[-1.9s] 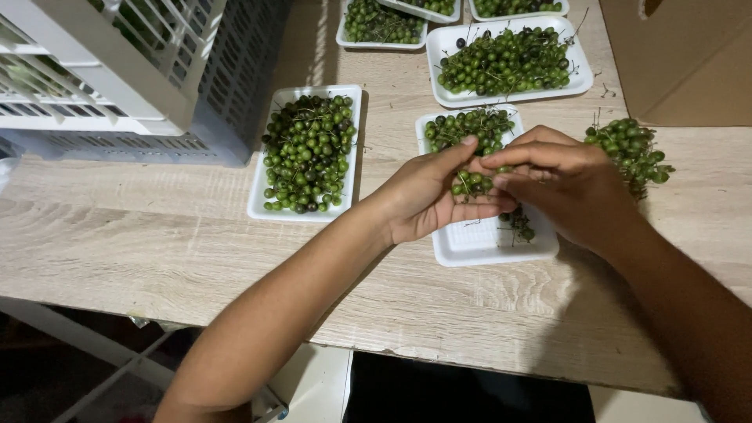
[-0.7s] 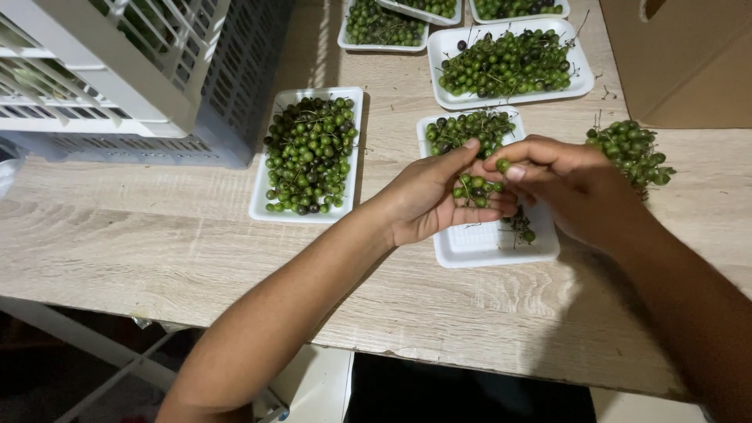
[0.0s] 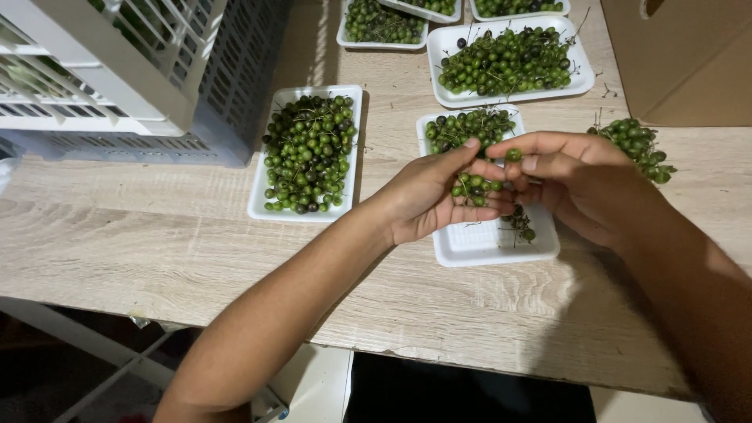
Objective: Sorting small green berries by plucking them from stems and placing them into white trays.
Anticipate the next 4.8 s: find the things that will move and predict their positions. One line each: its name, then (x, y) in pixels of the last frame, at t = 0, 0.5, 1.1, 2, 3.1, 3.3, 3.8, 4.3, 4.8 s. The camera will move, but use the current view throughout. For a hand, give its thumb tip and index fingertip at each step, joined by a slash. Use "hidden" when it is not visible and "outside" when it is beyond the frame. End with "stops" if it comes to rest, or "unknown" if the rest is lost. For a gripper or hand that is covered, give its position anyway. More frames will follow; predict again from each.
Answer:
bunch of green berries: (474, 188) (474, 190) (474, 190) (471, 188) (458, 171) (455, 169) (463, 179) stops
sprig of dark and green berries: (516, 219) (516, 219) (516, 219) (516, 219) (502, 211) (498, 218) (504, 191) (502, 189) (503, 178)
left hand: (477, 141)/(504, 174) (479, 143)/(505, 176) (482, 143)/(503, 178) (475, 142)/(503, 179) (457, 125)/(488, 157) (455, 124)/(486, 155) (473, 143)/(486, 167) stops
right hand: (519, 168)/(495, 155) (519, 171)/(503, 166) (527, 161)/(508, 167) (643, 145)/(641, 129) (515, 187)/(508, 203) (511, 186)/(506, 206) (522, 166)/(517, 164) (516, 177)/(512, 166) (522, 173)/(514, 155)

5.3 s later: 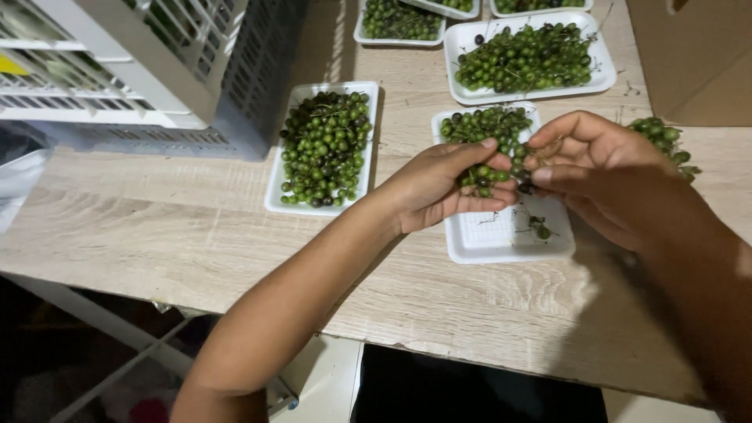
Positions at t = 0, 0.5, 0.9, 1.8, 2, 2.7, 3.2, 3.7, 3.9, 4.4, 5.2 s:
bunch of green berries: (481, 179) (482, 180) (488, 188) (474, 157) (474, 156) (481, 169) (484, 176) (488, 183) (484, 187) (489, 179) (451, 124)
green berry with stem: (543, 233) (543, 233) (543, 233) (529, 234) (543, 196) (523, 175) (519, 170) hidden hidden hidden hidden
left hand: (495, 144)/(513, 168) (493, 139)/(512, 167) (493, 135)/(522, 174) (480, 129)/(500, 141) (481, 131)/(499, 139) (491, 143)/(508, 152) (495, 144)/(512, 163) (499, 144)/(520, 166) (502, 153)/(521, 169) (488, 128)/(521, 160) (431, 73)/(473, 100)
right hand: (541, 181)/(537, 152) (538, 171)/(537, 160) (535, 177)/(531, 162) (541, 252)/(543, 243) (552, 203)/(542, 199) (532, 183)/(528, 171) (529, 178)/(523, 159) (521, 178)/(523, 169) (515, 190)/(503, 169) (585, 134)/(561, 123) (657, 82)/(640, 73)

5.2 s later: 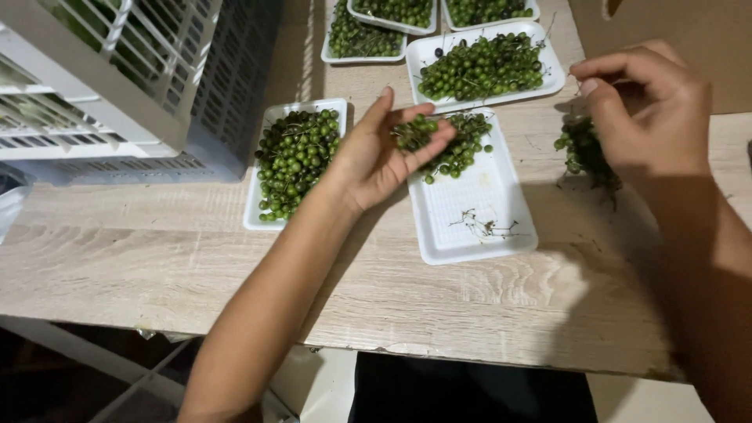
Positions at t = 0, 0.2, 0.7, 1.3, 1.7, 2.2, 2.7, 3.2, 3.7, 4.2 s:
bunch of green berries: (414, 134) (407, 92) (462, 23) hidden hidden hidden hidden hidden hidden hidden
single green berry: hidden hidden hidden hidden hidden hidden (487, 208) (510, 232) stops
single green berry: hidden hidden hidden hidden hidden hidden (455, 199) (453, 219) stops
left hand: (389, 88)/(432, 111) (382, 52)/(422, 71) outside (468, 40)/(492, 28) (463, 57)/(461, 64) (441, 59)/(459, 49) (407, 112)/(437, 104) (400, 111)/(434, 109) (401, 112)/(434, 117) (402, 113)/(435, 120)
right hand: (590, 84)/(575, 77) (601, 82)/(582, 74) (607, 74)/(590, 66) (611, 79)/(590, 77) (605, 85)/(585, 84) (520, 160)/(484, 145) (495, 168)/(462, 162) (505, 130)/(497, 127) (515, 144)/(494, 149) (489, 167)/(483, 155)

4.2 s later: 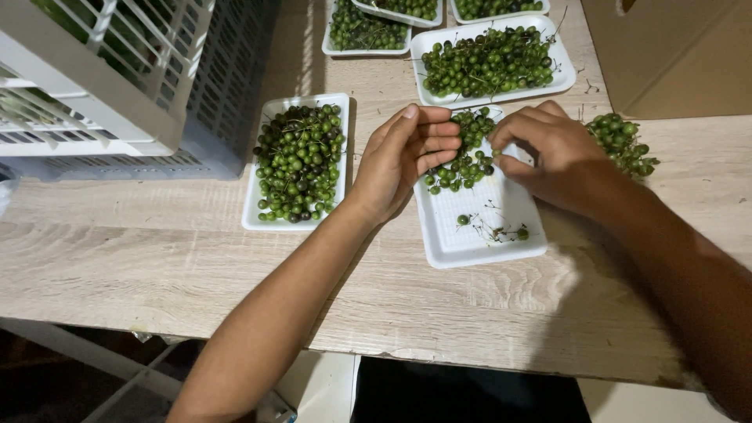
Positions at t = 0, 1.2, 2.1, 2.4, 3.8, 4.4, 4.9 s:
single green berry: (522, 234) (522, 234) (522, 234) (522, 234) (497, 204) (476, 214) hidden
left hand: (415, 108)/(448, 115) (451, 135)/(479, 141) (457, 140)/(482, 157) (458, 141)/(484, 156) (440, 127)/(465, 140) (440, 127)/(463, 140) (460, 141)/(494, 171)
right hand: (502, 165)/(496, 153) (494, 151)/(482, 144) (587, 104)/(587, 103) (636, 119)/(612, 118) (512, 218)/(478, 200) (485, 232)/(465, 224) (489, 194)/(485, 188)

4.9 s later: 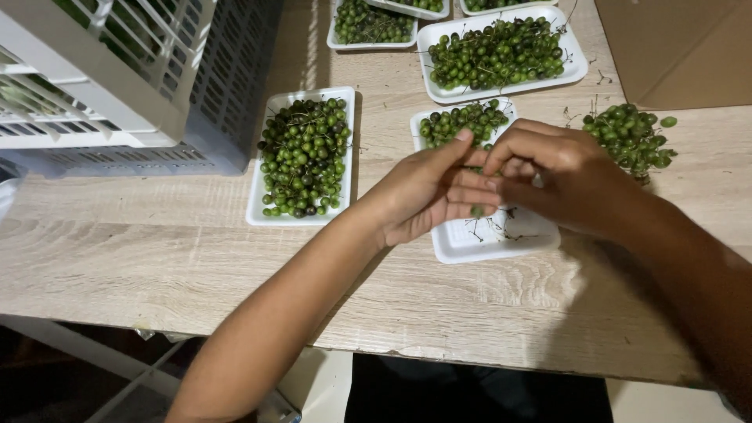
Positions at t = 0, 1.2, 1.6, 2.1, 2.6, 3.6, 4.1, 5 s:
single green berry: hidden hidden hidden hidden hidden (482, 169) (450, 193) (447, 193)
left hand: (469, 132)/(503, 164) (472, 269)/(485, 289) (461, 409)/(461, 400) unknown
right hand: (498, 188)/(494, 181) (510, 161)/(498, 156) (516, 156)/(500, 154) (521, 154)/(504, 148) (513, 161)/(490, 153) (508, 154)/(495, 146) (501, 154)/(493, 146) (501, 159)/(485, 154)

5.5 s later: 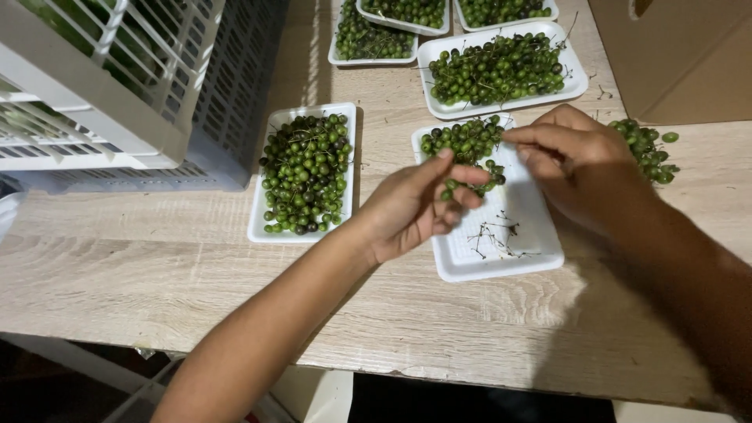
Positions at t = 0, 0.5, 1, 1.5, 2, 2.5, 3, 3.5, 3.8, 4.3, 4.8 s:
single green berry: (445, 195) (432, 176) (432, 175) (431, 179) (434, 183) (437, 187) (439, 187) (451, 200) (461, 213) (432, 178) (431, 176)
single green berry: (451, 184) (435, 165) (435, 166) (436, 168) (440, 173) (443, 179) (445, 177) (457, 190) (467, 202) (435, 167) (434, 165)
dark green berry: hidden (514, 222) (515, 211) (515, 211) (504, 195) hidden hidden hidden hidden hidden hidden
left hand: (449, 150)/(487, 176) (434, 134)/(470, 154) (436, 135)/(470, 154) (437, 137)/(470, 159) (441, 142)/(475, 166) (445, 147)/(476, 173) (447, 149)/(478, 173) (454, 151)/(494, 185) (462, 157)/(500, 197) (434, 135)/(469, 156) (432, 134)/(468, 155)
right hand: (527, 160)/(506, 149) (532, 171)/(510, 171) (505, 195)/(500, 190) (525, 203)/(514, 206) (516, 194)/(499, 200) (651, 126)/(657, 128) (671, 113)/(639, 111) (521, 172)/(546, 171) (496, 193)/(480, 175) (507, 190)/(491, 185) (522, 186)/(508, 187)

